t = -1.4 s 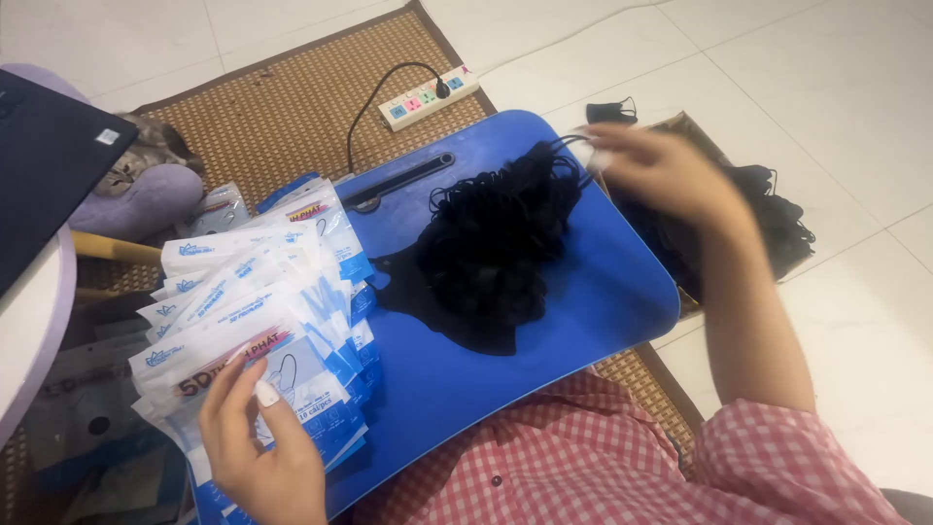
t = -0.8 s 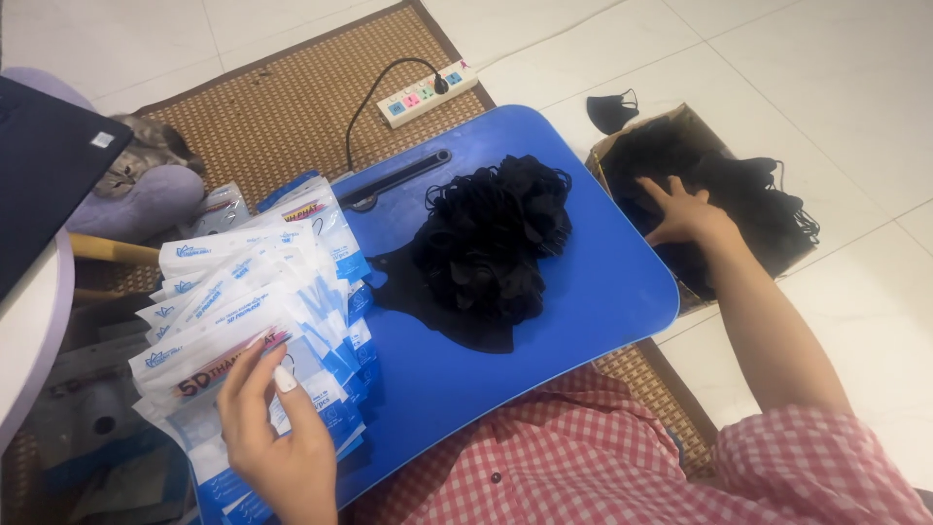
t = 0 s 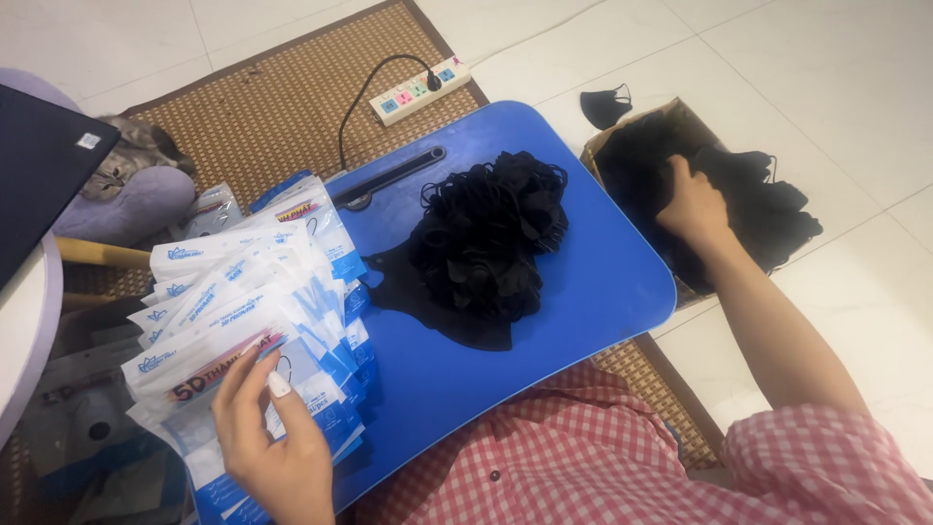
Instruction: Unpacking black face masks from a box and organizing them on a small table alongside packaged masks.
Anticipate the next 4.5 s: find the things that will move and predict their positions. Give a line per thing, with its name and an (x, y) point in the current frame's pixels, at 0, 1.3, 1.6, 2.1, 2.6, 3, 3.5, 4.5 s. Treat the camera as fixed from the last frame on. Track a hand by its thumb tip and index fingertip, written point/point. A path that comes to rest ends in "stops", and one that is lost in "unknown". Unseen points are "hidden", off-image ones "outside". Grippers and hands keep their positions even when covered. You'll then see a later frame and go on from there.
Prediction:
bunch of loose black face masks: (755, 207) (688, 177) (685, 167) (682, 166) (828, 94) (517, 135) (448, 256) (409, 356)
left hand: (281, 383)/(275, 357) (285, 391)/(277, 357) (284, 383)/(276, 350) (284, 376)/(279, 347) (279, 375)/(273, 347) (304, 355)/(295, 315) (397, 283)/(379, 230) (216, 284)/(253, 282)
right hand: (666, 214)/(674, 158) (687, 213)/(715, 150) (689, 206)/(714, 156) (705, 209)/(729, 145) (820, 153)/(915, 42) (571, 190)/(571, 73) (471, 313)/(445, 250) (343, 252)/(353, 247)

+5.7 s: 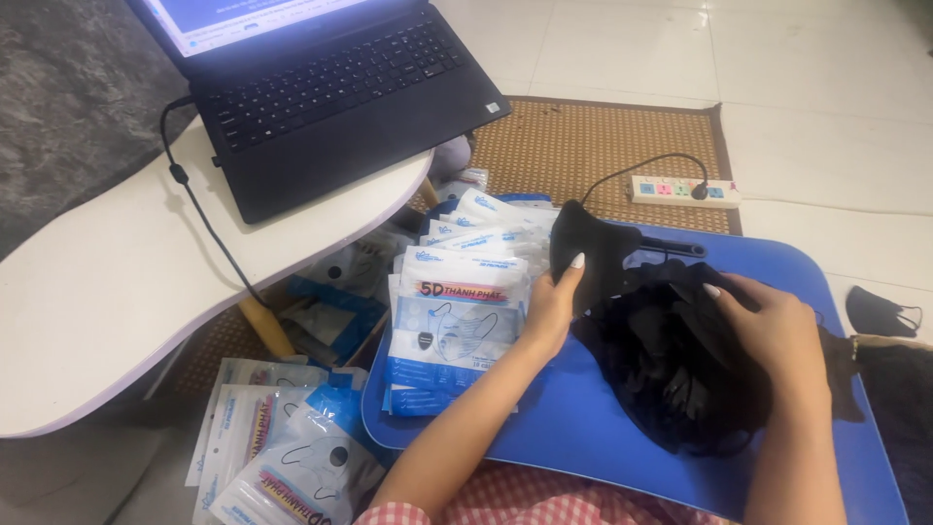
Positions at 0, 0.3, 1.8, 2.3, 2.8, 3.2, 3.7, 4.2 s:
stack of flat black face masks: (590, 255) (590, 252) (620, 265) (567, 247) (566, 245) (565, 245) (570, 246) (589, 259)
left hand: (578, 262)/(591, 271) (577, 261)/(592, 270) (588, 263)/(602, 279) (545, 248)/(558, 255) (551, 253)/(561, 258) (548, 250)/(558, 266) (553, 251)/(566, 274) (566, 257)/(578, 275)
right hand: (719, 294)/(727, 278) (740, 273)/(747, 253) (686, 273)/(664, 280) (621, 340)/(644, 278) (618, 367)/(622, 308) (636, 322)/(632, 313) (723, 329)/(726, 304) (765, 330)/(784, 309)

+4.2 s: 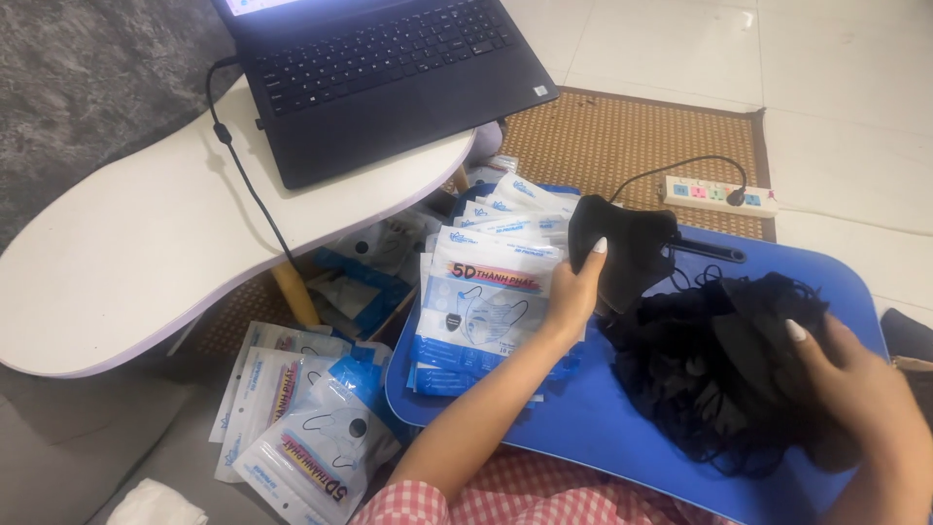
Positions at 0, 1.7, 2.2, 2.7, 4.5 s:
stack of flat black face masks: (622, 251) (642, 263) (658, 276) (646, 263) (634, 264)
left hand: (600, 247)/(609, 267) (631, 264)/(629, 284) (637, 262)/(637, 278) (619, 255)/(620, 276) (615, 257)/(618, 279)

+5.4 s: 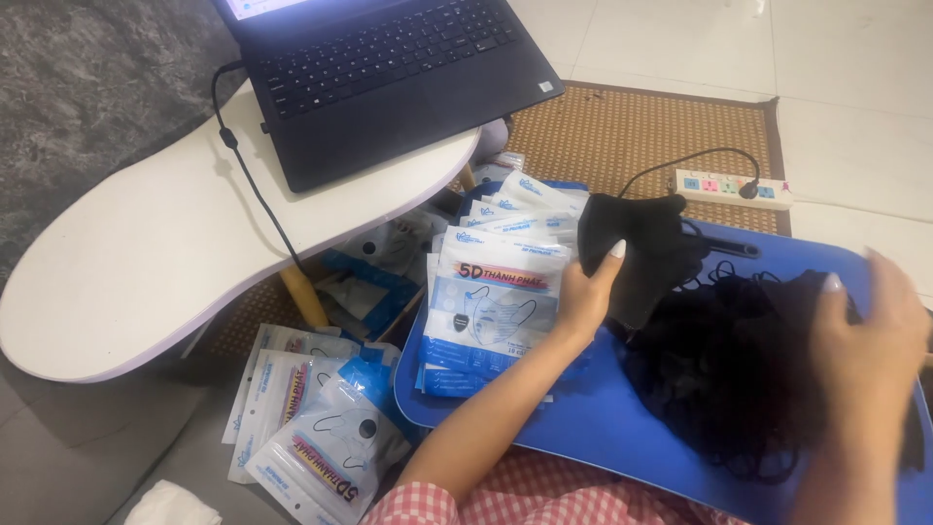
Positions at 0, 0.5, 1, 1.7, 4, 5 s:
stack of flat black face masks: (641, 252) (644, 256) (645, 256) (645, 258) (649, 262) (658, 272)
left hand: (617, 252)/(624, 269) (620, 255)/(625, 274) (622, 254)/(625, 275) (622, 255)/(626, 273) (628, 255)/(629, 279) (636, 271)/(640, 282)
right hand: (829, 287)/(872, 257) (837, 332)/(850, 322) (905, 340)/(894, 339) (863, 370)/(866, 355) (888, 307)/(848, 330) (728, 256)/(719, 264)

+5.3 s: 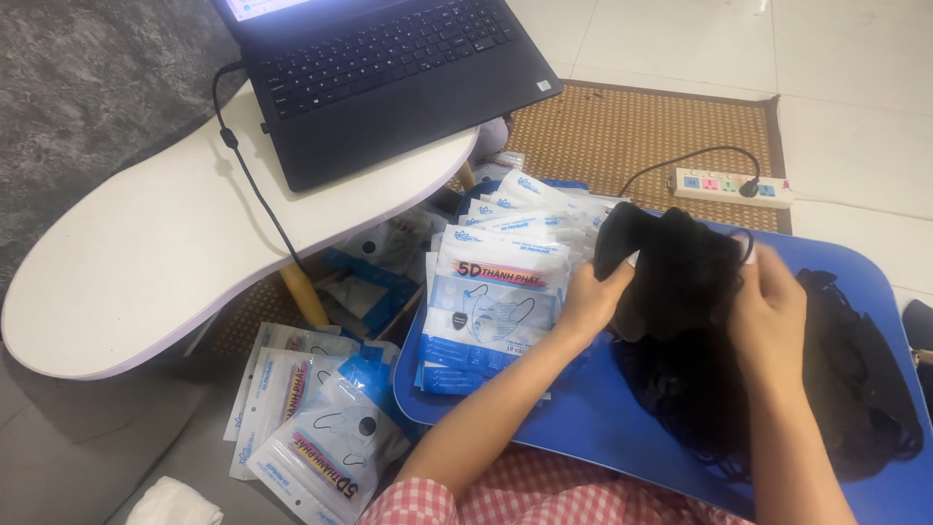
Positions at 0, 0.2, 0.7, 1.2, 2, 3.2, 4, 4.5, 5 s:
stack of flat black face masks: (663, 271) (660, 269) (649, 259) (643, 256) (668, 272) (625, 250) (616, 248) (620, 247) (649, 268)
left hand: (630, 264)/(632, 276) (628, 261)/(630, 270) (621, 255)/(621, 264) (629, 255)/(627, 269) (639, 267)/(643, 281) (618, 258)/(621, 253) (600, 247)/(607, 242) (604, 248)/(611, 242) (638, 269)/(645, 271)
right hand: (747, 259)/(730, 268) (708, 277)/(714, 269) (841, 255)/(856, 237) (781, 271)/(798, 249) (728, 250)/(742, 249) (719, 285)/(768, 240) (751, 331)/(803, 313) (801, 320)/(837, 308) (681, 281)/(677, 243)

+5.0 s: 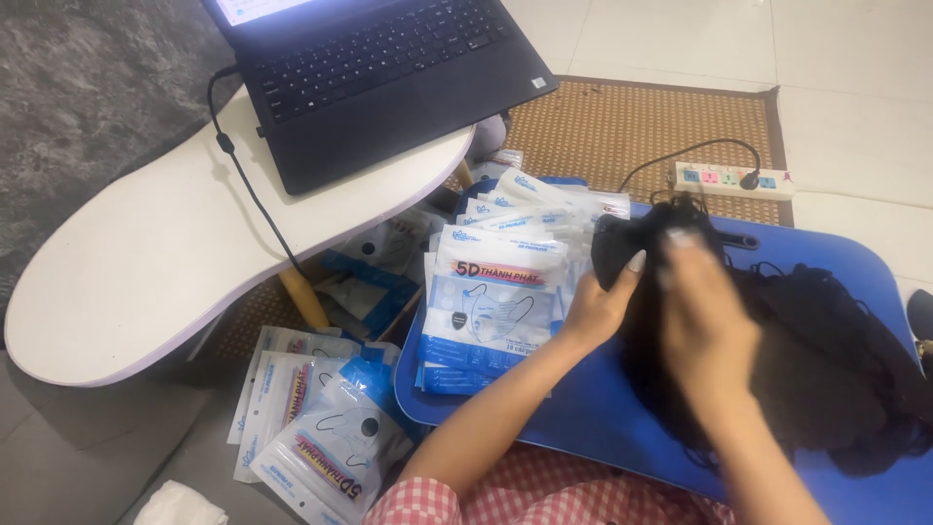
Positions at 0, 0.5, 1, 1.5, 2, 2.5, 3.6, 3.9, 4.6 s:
stack of flat black face masks: (649, 262) (645, 260) (661, 275) (654, 279) (656, 291) (653, 291) (695, 263) (676, 245) (675, 262)
left hand: (638, 264)/(646, 266) (612, 247)/(626, 243) (623, 267)/(639, 265) (612, 256)/(629, 249) (626, 238)/(636, 227) (619, 240)/(631, 233) (654, 271)/(664, 271) (638, 255)/(647, 267) (635, 255)/(647, 264)
right hand: (681, 275)/(676, 237) (710, 283)/(722, 303) (684, 307)/(651, 310) (665, 312)/(648, 345) (615, 322)/(619, 319) (636, 321)/(627, 311) (681, 296)/(693, 284) (736, 288)/(738, 272) (669, 298)/(660, 306)

